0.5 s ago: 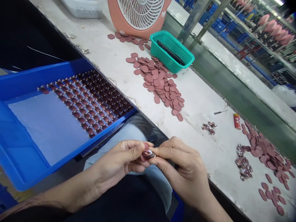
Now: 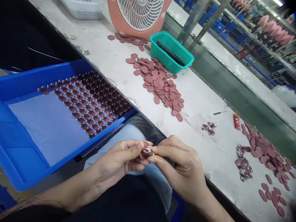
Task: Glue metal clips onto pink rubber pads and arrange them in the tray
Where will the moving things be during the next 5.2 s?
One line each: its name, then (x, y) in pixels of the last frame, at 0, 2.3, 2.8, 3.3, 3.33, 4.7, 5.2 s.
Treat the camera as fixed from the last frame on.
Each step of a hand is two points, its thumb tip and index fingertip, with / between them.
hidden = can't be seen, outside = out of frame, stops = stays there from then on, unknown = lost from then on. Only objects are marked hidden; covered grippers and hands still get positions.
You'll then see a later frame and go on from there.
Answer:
translucent glue bottle: (202, 117) (202, 117) (202, 117) (202, 117) (202, 117) (184, 152) (188, 165)
pink oval rubber pad: (144, 148) (39, 95) (42, 96) (50, 95) stops
shiny metal clip: (148, 152) (31, 93) (35, 95) (45, 91) stops
pink oval rubber pad: hidden hidden hidden hidden hidden (145, 133) (148, 140)
left hand: (148, 145)/(152, 149) (40, 91)/(36, 89) (49, 93)/(43, 92) (92, 82)/(87, 69) (108, 90)/(106, 76) (142, 130)/(149, 127) (146, 143)/(151, 133)

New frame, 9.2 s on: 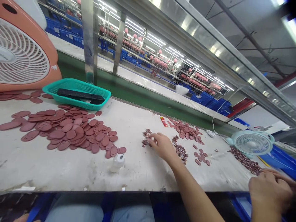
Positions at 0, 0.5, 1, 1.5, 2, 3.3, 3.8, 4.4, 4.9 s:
shiny metal clip: (150, 138) (151, 153) (156, 158) hidden hidden hidden hidden hidden hidden
right hand: (147, 140)/(149, 137) (149, 154)/(151, 150) (152, 154)/(151, 153) outside outside outside outside unknown

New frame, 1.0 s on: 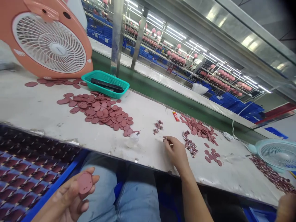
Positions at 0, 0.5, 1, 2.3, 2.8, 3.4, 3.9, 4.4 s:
pink oval rubber pad: hidden (90, 196) (83, 202) (88, 192) (86, 193) (65, 214) (73, 201) (81, 191)
shiny metal clip: (166, 141) (87, 191) (52, 207) (58, 201) (59, 203) hidden (12, 218) (53, 204)
right hand: (162, 139)/(161, 139) (111, 186)/(108, 177) (93, 199)/(90, 198) (94, 196)/(91, 196) (93, 199)/(88, 200) outside (86, 211)/(68, 212) (86, 198)/(83, 196)

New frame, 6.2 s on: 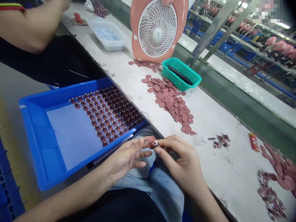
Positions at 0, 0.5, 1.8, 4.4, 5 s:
pink oval rubber pad: (152, 141) (128, 124) hidden (89, 111) (89, 111)
shiny metal clip: (154, 145) (121, 128) hidden (87, 108) (87, 108)
left hand: (148, 140)/(150, 142) (131, 129)/(130, 134) (105, 97)/(103, 92) (150, 154)/(157, 147) (153, 152)/(159, 146)
right hand: (156, 148)/(153, 144) (129, 135)/(127, 130) unknown

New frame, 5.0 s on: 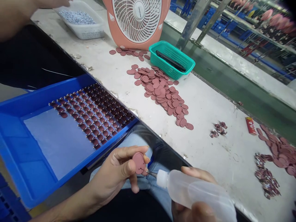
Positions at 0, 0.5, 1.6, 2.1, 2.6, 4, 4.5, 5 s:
translucent glue bottle: hidden (198, 189) (205, 135) stops
pink oval rubber pad: (139, 163) (139, 163) hidden hidden hidden (149, 167) (149, 168) (149, 178)
shiny metal clip: hidden hidden hidden (225, 126) (236, 150) (157, 170) (155, 172) (157, 190)

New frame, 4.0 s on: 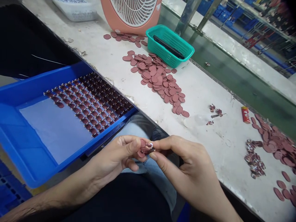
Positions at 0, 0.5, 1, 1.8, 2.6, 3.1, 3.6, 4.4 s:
pink oval rubber pad: (142, 146) (142, 147) (141, 154) (139, 150) (140, 145) (139, 148) (141, 149) (141, 145)
shiny metal clip: (149, 147) (147, 150) (148, 163) (145, 156) (144, 144) (143, 147) (146, 152) (145, 145)
left hand: (144, 140)/(149, 151) (146, 138)/(148, 151) (148, 148)/(151, 153) (145, 142)/(148, 152) (144, 135)/(145, 146) (142, 137)/(145, 145) (146, 142)/(149, 149) (143, 135)/(144, 144)
right hand: (152, 153)/(148, 151) (152, 154)/(147, 153) (154, 166)/(146, 165) (148, 165)/(144, 150) (145, 148)/(142, 149) (145, 153)/(139, 151) (148, 155)/(142, 155) (147, 150)/(141, 145)

